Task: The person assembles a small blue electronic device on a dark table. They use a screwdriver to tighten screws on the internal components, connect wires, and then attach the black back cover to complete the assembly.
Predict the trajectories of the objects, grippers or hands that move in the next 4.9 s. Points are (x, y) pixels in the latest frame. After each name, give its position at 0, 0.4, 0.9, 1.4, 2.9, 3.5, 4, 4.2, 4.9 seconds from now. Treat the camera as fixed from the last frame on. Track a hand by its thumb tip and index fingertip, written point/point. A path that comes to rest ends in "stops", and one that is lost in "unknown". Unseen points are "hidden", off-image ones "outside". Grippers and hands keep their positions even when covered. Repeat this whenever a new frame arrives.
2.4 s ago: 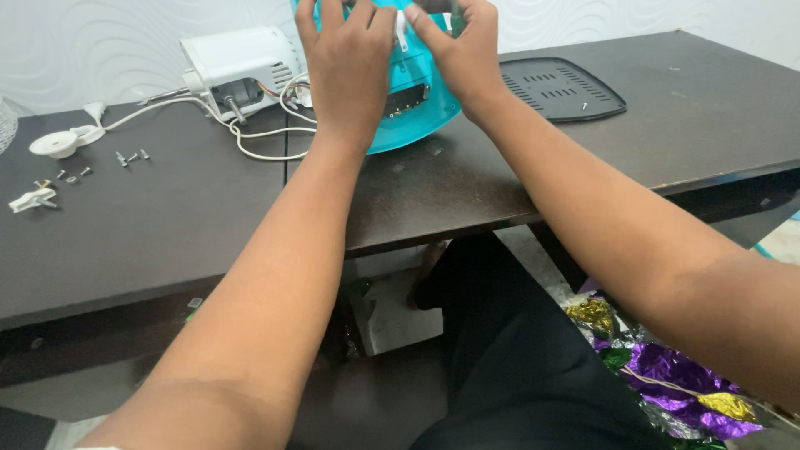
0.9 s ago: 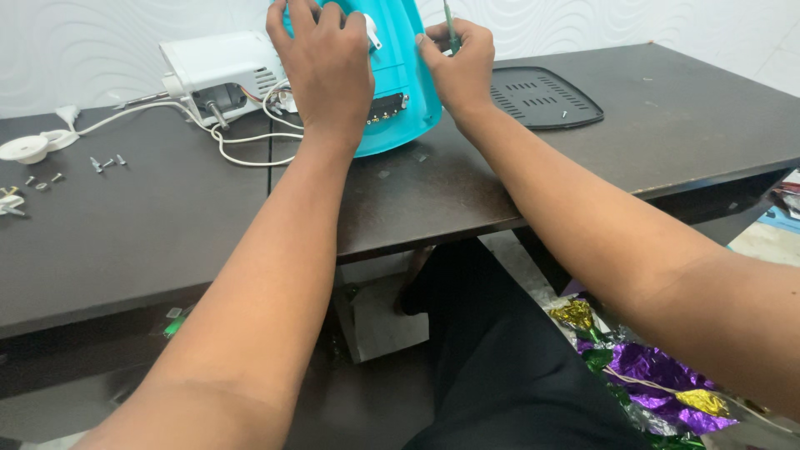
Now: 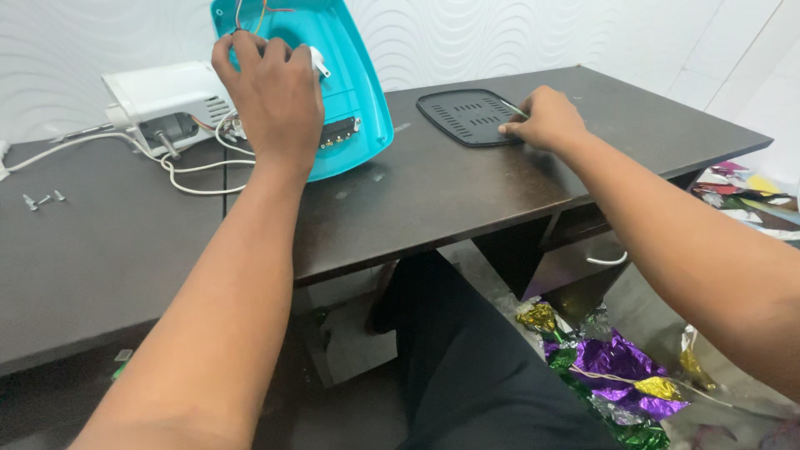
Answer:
teal plastic fan base: (312, 77) (312, 79) (309, 81) (296, 82) (302, 82) stops
white cylindrical capacitor with wires: (311, 59) (314, 59) (308, 56) (296, 53) (305, 53) (302, 53) (306, 54) stops
green-handled screwdriver: (516, 110) (506, 98) (371, 41) (365, 54) (361, 60) (358, 59) (359, 61) stops
left hand: (299, 72)/(298, 74) (307, 71)/(302, 71) (305, 70)/(296, 63) (304, 68)/(285, 49) (309, 71)/(291, 38) (308, 70)/(289, 39) (308, 70)/(294, 45) (308, 68)/(295, 45) (282, 81)/(295, 44)
right hand: (505, 132)/(519, 127) (487, 116)/(498, 114) (339, 60)/(341, 50) (328, 68)/(328, 62) (323, 75)/(324, 69) (322, 74)/(326, 76) (325, 74)/(328, 78) (325, 74)/(327, 79) (329, 69)/(331, 75)

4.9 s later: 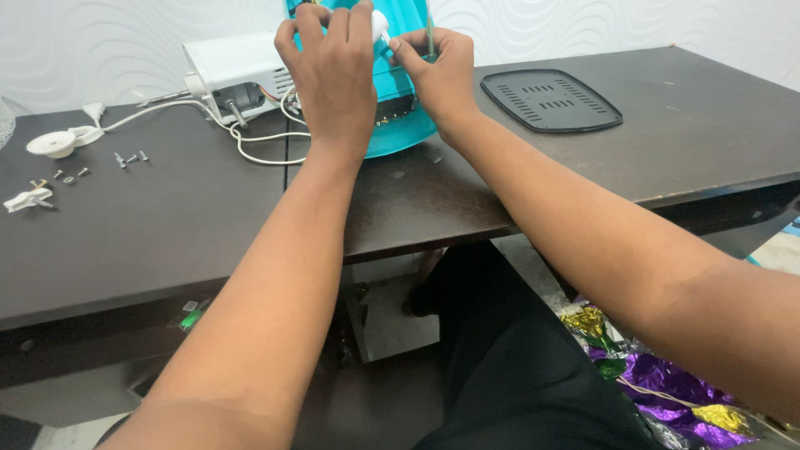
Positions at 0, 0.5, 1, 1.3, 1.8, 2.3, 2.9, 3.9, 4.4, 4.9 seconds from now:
green-handled screwdriver: (431, 35) (434, 37) (447, 83) (442, 63) (424, 41) (425, 39) (421, 30) (411, 37) stops
left hand: (346, 55)/(363, 16) (361, 46)/(368, 29) (363, 51)/(369, 31) (368, 58)/(369, 32) (366, 58)/(367, 32) stops
right hand: (394, 44)/(394, 50) (395, 48)/(404, 51) (445, 78)/(426, 78) (439, 71)/(434, 63) (424, 42)/(421, 34) (424, 42)/(419, 36) (422, 40)/(414, 33) (409, 40)/(420, 34) (410, 49)/(419, 40) (410, 50)/(417, 38)

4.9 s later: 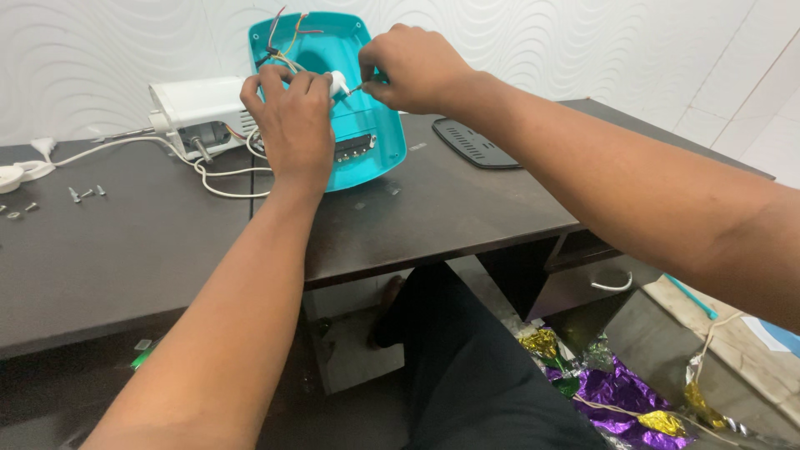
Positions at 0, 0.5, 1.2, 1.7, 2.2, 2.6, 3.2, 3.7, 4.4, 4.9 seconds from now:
left hand: (326, 101)/(327, 78) (324, 99)/(326, 80) (322, 98)/(326, 78) (323, 100)/(324, 81) (320, 101)/(323, 84) (323, 99)/(325, 80) (321, 103)/(312, 56) (271, 70)/(246, 44) (274, 68)/(242, 36) (274, 67)/(241, 38)
right hand: (370, 93)/(376, 83) (369, 90)/(379, 79) (363, 80)/(381, 79) (365, 84)/(376, 77) (372, 89)/(371, 76) (359, 81)/(376, 74) (375, 84)/(373, 75) (369, 80)/(379, 79) (372, 89)/(373, 80) (370, 91)/(378, 86)

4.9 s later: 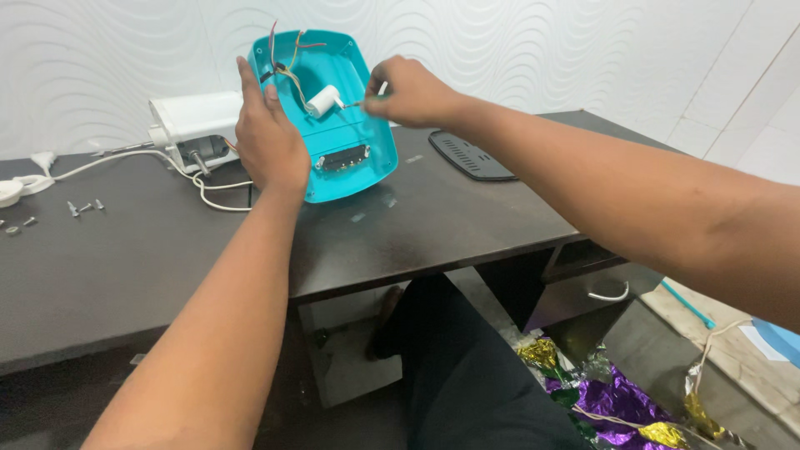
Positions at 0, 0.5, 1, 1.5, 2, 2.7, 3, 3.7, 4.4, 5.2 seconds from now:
green-handled screwdriver: (370, 99) (373, 95) (371, 97) (367, 100) (362, 99) (354, 103) (359, 101) (356, 103) (359, 98) (354, 105)

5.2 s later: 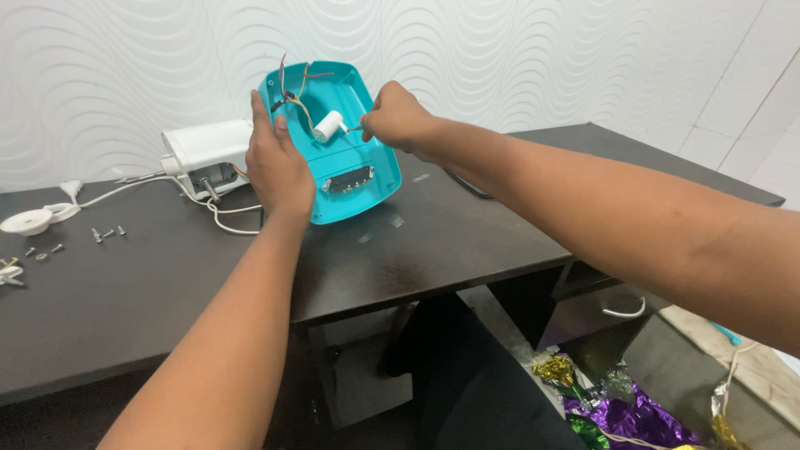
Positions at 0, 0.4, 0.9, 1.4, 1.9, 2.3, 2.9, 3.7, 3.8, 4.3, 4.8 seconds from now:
green-handled screwdriver: (361, 127) (361, 120) (352, 128) (364, 124) (365, 122) (373, 134) (378, 121) stops
right hand: (362, 121)/(373, 131) (368, 122)/(376, 127) (359, 132)/(373, 130) (364, 116)/(374, 130) (369, 119)/(373, 133) (375, 140)/(378, 134) (375, 126)/(378, 121) stops

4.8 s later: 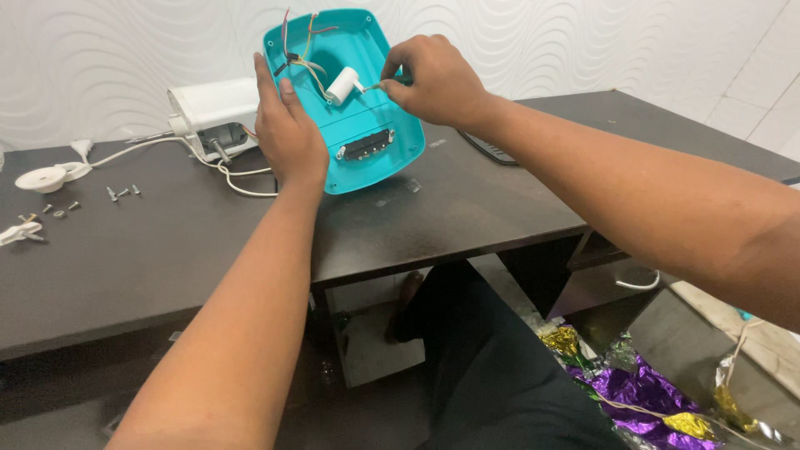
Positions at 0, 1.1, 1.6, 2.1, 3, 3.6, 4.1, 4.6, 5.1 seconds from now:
green-handled screwdriver: (389, 82) (380, 86) (330, 34) hidden hidden (362, 28) (356, 24) (506, 107) (502, 136)
left hand: (282, 81)/(253, 52) (283, 72)/(256, 44) (289, 82)/(259, 39) (288, 82)/(259, 42) (285, 82)/(264, 47) (285, 83)/(266, 48) (285, 82)/(267, 48) (301, 76)/(275, 42) (424, 151)/(434, 114)
right hand: (384, 86)/(390, 81) (377, 83)/(384, 93) (298, 38)/(317, 34) (335, 28)/(346, 41) (334, 33)/(349, 23) (334, 44)/(340, 37) (328, 40)/(341, 45) (478, 117)/(491, 126) (501, 140)/(510, 129)

